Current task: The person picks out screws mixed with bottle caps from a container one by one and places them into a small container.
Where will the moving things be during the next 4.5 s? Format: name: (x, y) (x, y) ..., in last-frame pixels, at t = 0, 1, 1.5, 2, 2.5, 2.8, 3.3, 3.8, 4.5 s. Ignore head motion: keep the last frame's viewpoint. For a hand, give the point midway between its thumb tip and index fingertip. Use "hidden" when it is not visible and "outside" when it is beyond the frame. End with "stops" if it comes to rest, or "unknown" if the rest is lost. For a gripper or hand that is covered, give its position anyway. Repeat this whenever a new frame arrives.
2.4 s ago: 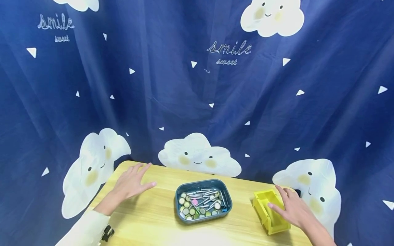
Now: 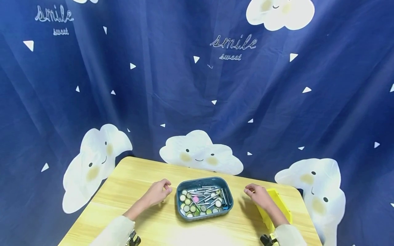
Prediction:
long silver screw: (224, 197) (224, 197) (224, 197) (225, 196) (225, 197) (225, 197) (226, 199) (228, 202) (231, 206)
left hand: (170, 189) (176, 195) (176, 194) (177, 195) (177, 195) (177, 195) (178, 194) (180, 194) (183, 192)
right hand: (245, 190) (232, 193) (228, 191) (229, 193) (229, 193) (228, 193) (230, 196) (232, 200) (236, 204)

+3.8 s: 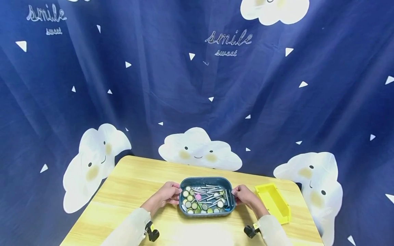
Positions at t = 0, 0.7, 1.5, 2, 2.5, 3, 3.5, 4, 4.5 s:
right hand: (232, 196) (235, 200) (236, 201) (237, 200) (237, 198) (229, 190) (214, 192) (206, 197) (201, 202)

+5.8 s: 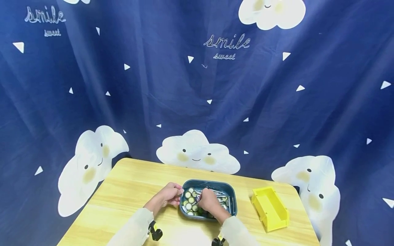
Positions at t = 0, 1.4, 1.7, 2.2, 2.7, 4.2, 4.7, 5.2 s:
long silver screw: hidden (227, 195) (237, 194) (252, 194) (264, 196) hidden hidden hidden
right hand: (198, 206) (229, 201) (239, 199) (254, 200) (265, 202) unknown

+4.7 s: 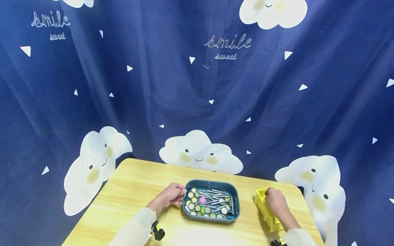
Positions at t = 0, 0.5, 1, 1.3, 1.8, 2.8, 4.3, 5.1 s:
long silver screw: (233, 205) (233, 205) (233, 205) (233, 205) hidden hidden hidden (246, 194)
right hand: (267, 198) (253, 189) (237, 190) (233, 196) (227, 201) (224, 201) (225, 202) (248, 198)

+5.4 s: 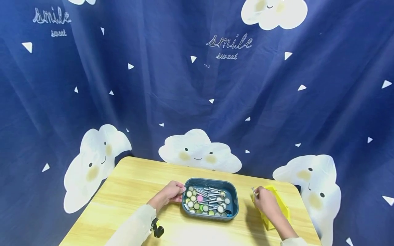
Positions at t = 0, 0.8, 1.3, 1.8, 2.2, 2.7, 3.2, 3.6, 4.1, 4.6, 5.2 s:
long silver screw: (254, 193) (268, 200) (268, 203) (268, 205) (267, 205) hidden hidden hidden (270, 212) stops
right hand: (256, 196) (271, 205) (272, 208) (271, 210) (272, 209) (271, 201) (256, 188) (241, 186) (224, 194) (215, 200) (213, 203)

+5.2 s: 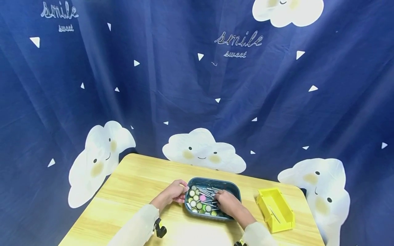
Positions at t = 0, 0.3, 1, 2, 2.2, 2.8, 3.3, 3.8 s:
long silver screw: hidden hidden (214, 196) (221, 191) (224, 191) (238, 190) (255, 191) (270, 195)
right hand: (216, 203) (216, 201) (216, 200) (223, 197) (227, 197) (240, 194) (256, 194) (271, 199)

